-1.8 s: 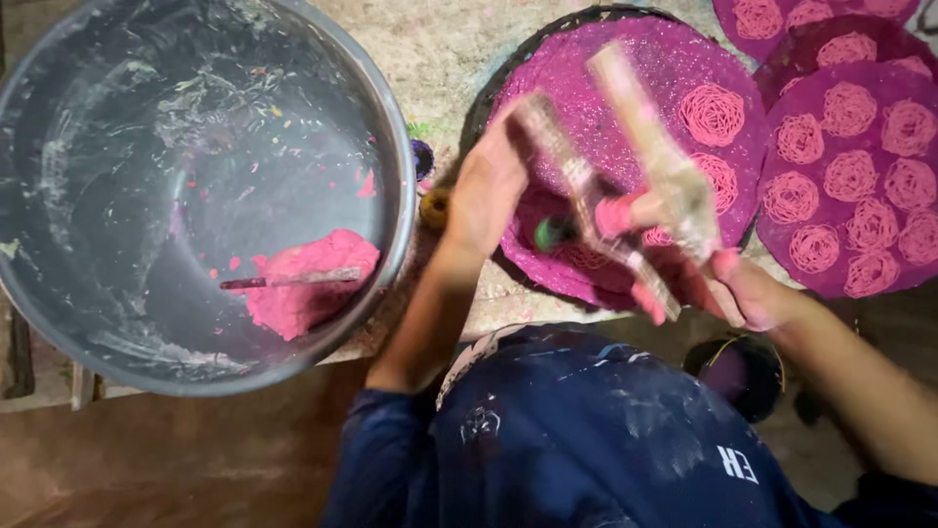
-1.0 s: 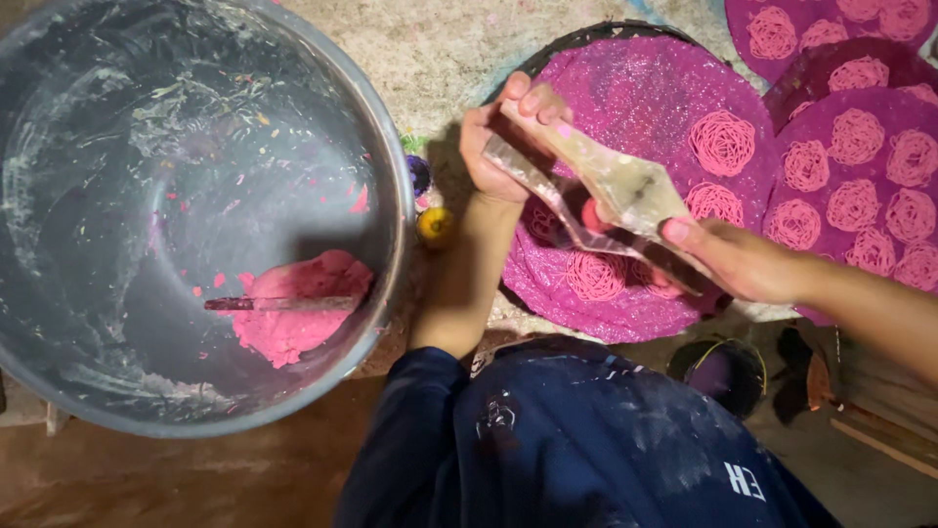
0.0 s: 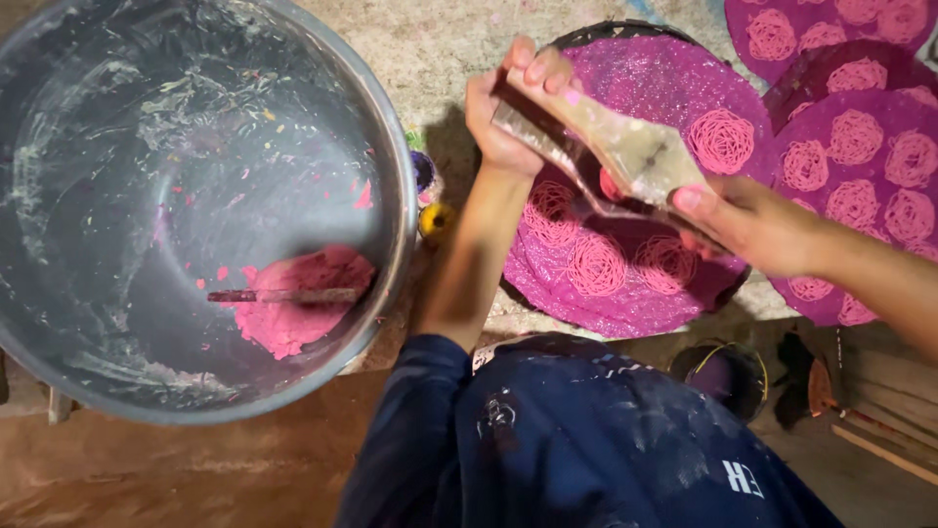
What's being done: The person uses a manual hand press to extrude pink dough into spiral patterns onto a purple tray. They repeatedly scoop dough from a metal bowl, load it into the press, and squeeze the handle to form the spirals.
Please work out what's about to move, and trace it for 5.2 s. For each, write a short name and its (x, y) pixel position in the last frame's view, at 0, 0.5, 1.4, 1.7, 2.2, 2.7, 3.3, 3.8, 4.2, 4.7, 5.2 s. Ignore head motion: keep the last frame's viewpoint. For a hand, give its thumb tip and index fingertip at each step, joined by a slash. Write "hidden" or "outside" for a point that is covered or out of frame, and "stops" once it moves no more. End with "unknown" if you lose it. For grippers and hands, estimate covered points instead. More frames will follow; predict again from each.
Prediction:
wooden hand dough press: (633, 170) (608, 158) (607, 115) (608, 101) (611, 80) (614, 70) (654, 61) (666, 140) (658, 126) (656, 130) (673, 110)
round purple sheet: (636, 185) (636, 185) (636, 185) (636, 185) (636, 185) (636, 185) (621, 192) (616, 174) stops
round black woven tray: (626, 176) (626, 176) (626, 176) (626, 176) (626, 176) (626, 176) (617, 183) (603, 158) stops
left hand: (491, 72)/(516, 71) (523, 161)/(540, 144) (459, 7)/(495, 21) (461, 9)/(492, 21) outside outside (509, 100)/(508, 67) (527, 29)/(560, 66) (521, 19)/(556, 52) (517, 26)/(548, 53) (578, 38)/(640, 66)
right hand: (676, 195)/(693, 243) (661, 184)/(646, 213) (652, 129)/(657, 188) (654, 111)/(667, 170) (663, 85)/(678, 150) (661, 82)/(675, 136) (699, 89)/(688, 133) (719, 157)/(717, 209) (719, 142)/(714, 180) (716, 145)/(715, 190) (729, 138)/(723, 144)

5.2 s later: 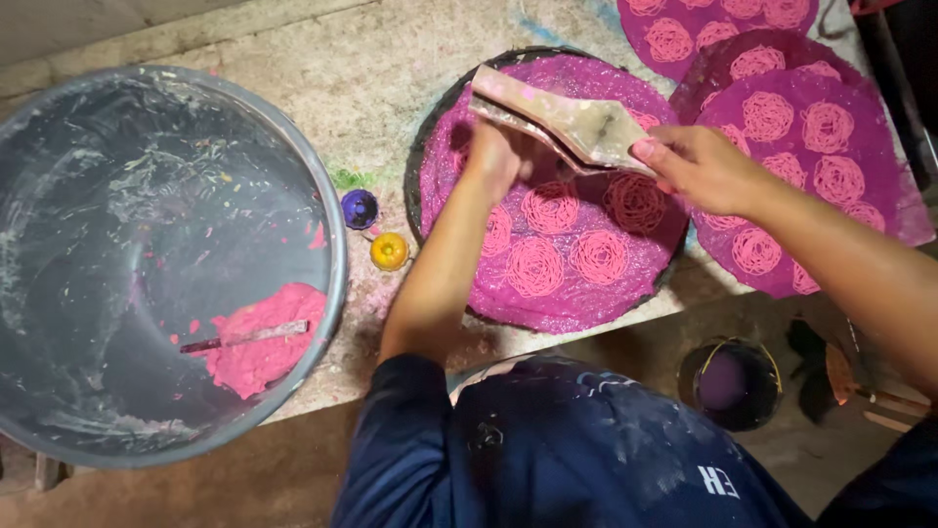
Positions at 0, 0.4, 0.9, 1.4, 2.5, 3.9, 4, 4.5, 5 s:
wooden hand dough press: (589, 133) (593, 112) (331, 494) (170, 418) (1, 396) outside outside (115, 354) (56, 355)
thin dough spatula: (245, 337) (245, 337) (245, 337) hidden hidden (203, 329) (220, 298) (175, 325) (142, 318)
lump of pink dough: (265, 339) (265, 339) (265, 339) (265, 339) (241, 368) (282, 331) stops
left hand: (495, 84)/(556, 100) (501, 198)/(486, 151) outside/(340, 457) (116, 447)/(141, 421) (66, 401)/(40, 392) outside outside (183, 353)/(102, 323) (124, 359)/(52, 330)
right hand: (638, 150)/(641, 157) (633, 140)/(622, 129) (433, 496)/(362, 386) (285, 331)/(251, 324) (276, 357)/(290, 348) (213, 333)/(194, 328) (251, 306)/(245, 301) (160, 352)/(142, 345) (176, 323)/(131, 315)

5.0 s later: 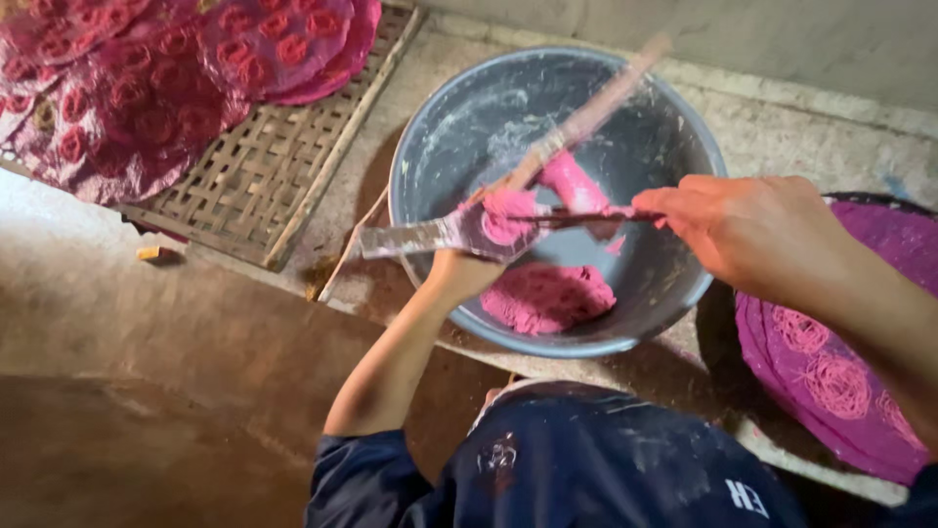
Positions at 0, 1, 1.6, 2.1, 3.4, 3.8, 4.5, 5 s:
wooden hand dough press: (510, 208) (467, 178) (477, 167) (517, 191) outside outside outside outside
thin dough spatula: (589, 217) (569, 199) (541, 213) (551, 305) stops
left hand: (535, 237)/(528, 192) (489, 204)/(458, 141) (491, 194)/(434, 135) (521, 256)/(523, 234) outside outside (931, 182)/outside outside
right hand: (658, 229)/(633, 207) (639, 223)/(602, 205) (565, 240)/(551, 206) (616, 263)/(609, 198) outside outside outside outside

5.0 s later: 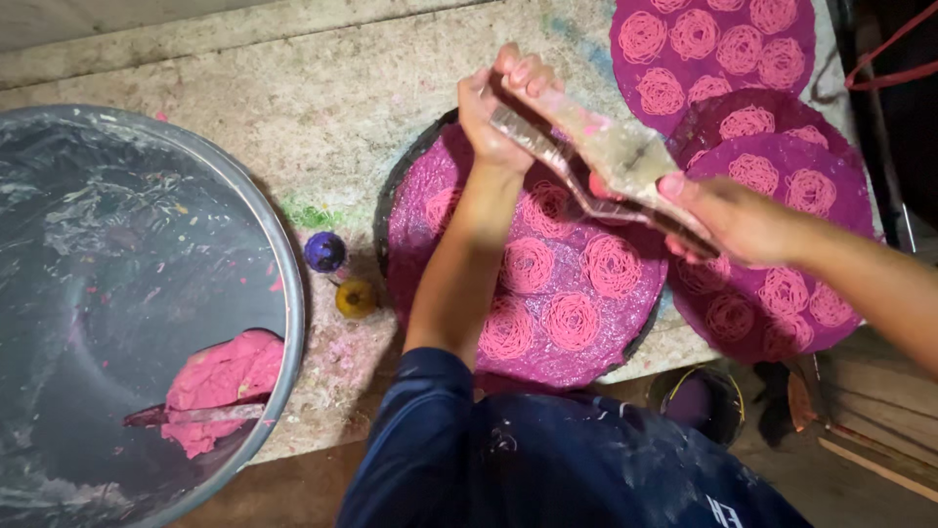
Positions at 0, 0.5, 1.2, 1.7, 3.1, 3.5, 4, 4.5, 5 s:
wooden hand dough press: (619, 170) (614, 148) (666, 158) (550, 241) (479, 236) (486, 226) (497, 199) (499, 189) (475, 171)
round purple sheet: (528, 252) (528, 252) (531, 250) (542, 286) (542, 273) (542, 273) (552, 257) (559, 264) (559, 264)
round black woven tray: (519, 245) (519, 245) (525, 247) (528, 291) (530, 281) (530, 281) (538, 264) (546, 269) (546, 269)
left hand: (477, 65)/(500, 74) (520, 117)/(556, 139) (393, 204)/(393, 173) (400, 303)/(363, 257) (289, 170)/(344, 185) (309, 168)/(354, 178) (402, 242)/(412, 212) (348, 113)/(379, 131) (335, 96)/(359, 118)
right hand: (664, 182)/(674, 247) (666, 164)/(661, 203) (744, 204)/(655, 207) (621, 257)/(586, 289) (526, 244)/(545, 270) (544, 227)/(555, 237) (545, 219)/(541, 217) (549, 188)/(569, 229) (520, 174)/(537, 190)

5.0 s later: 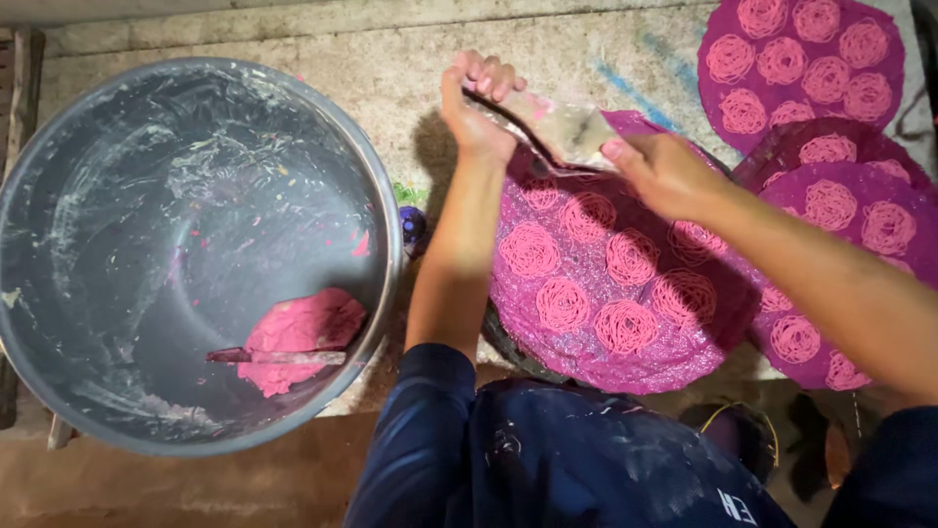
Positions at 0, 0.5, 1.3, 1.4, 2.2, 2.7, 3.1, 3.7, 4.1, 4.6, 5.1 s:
wooden hand dough press: (569, 139) (557, 134) (565, 122) (563, 124) (509, 71) (458, 92) (476, 107) stops
round purple sheet: (623, 254) (623, 254) (623, 254) (623, 254) (623, 254) (623, 254) (629, 269) (617, 258) (603, 257) (632, 244) (851, 118)
left hand: (457, 60)/(472, 82) (449, 55)/(461, 78) (498, 98)/(532, 121) (493, 93)/(524, 120) (466, 281)/(462, 250) (478, 320)/(488, 295) (525, 266)/(522, 235) (522, 233)/(515, 227) (502, 233)/(496, 229) (566, 210)/(556, 205) (751, 67)/(743, 59)
right hand: (611, 145)/(620, 168) (601, 141)/(610, 157) (613, 135)/(623, 159) (607, 141)/(618, 164) (548, 94)/(573, 67) (496, 105)/(500, 83) (790, 226)/(795, 216) (779, 270)/(794, 266) (777, 269)/(798, 258) (842, 256)/(841, 251) outside

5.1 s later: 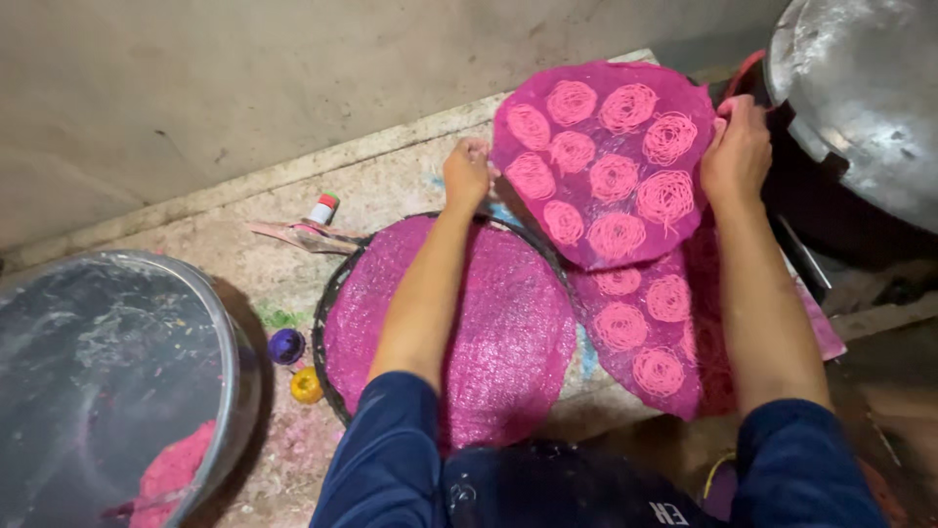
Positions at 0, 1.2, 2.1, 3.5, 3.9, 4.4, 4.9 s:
wooden hand dough press: (311, 233) (274, 173) outside outside outside outside outside
left hand: (486, 148)/(481, 144) outside outside (27, 513)/outside (27, 502)/outside (13, 504)/outside (33, 496)/outside
right hand: (714, 123)/(727, 104) (286, 187)/(302, 168) outside outside outside outside outside

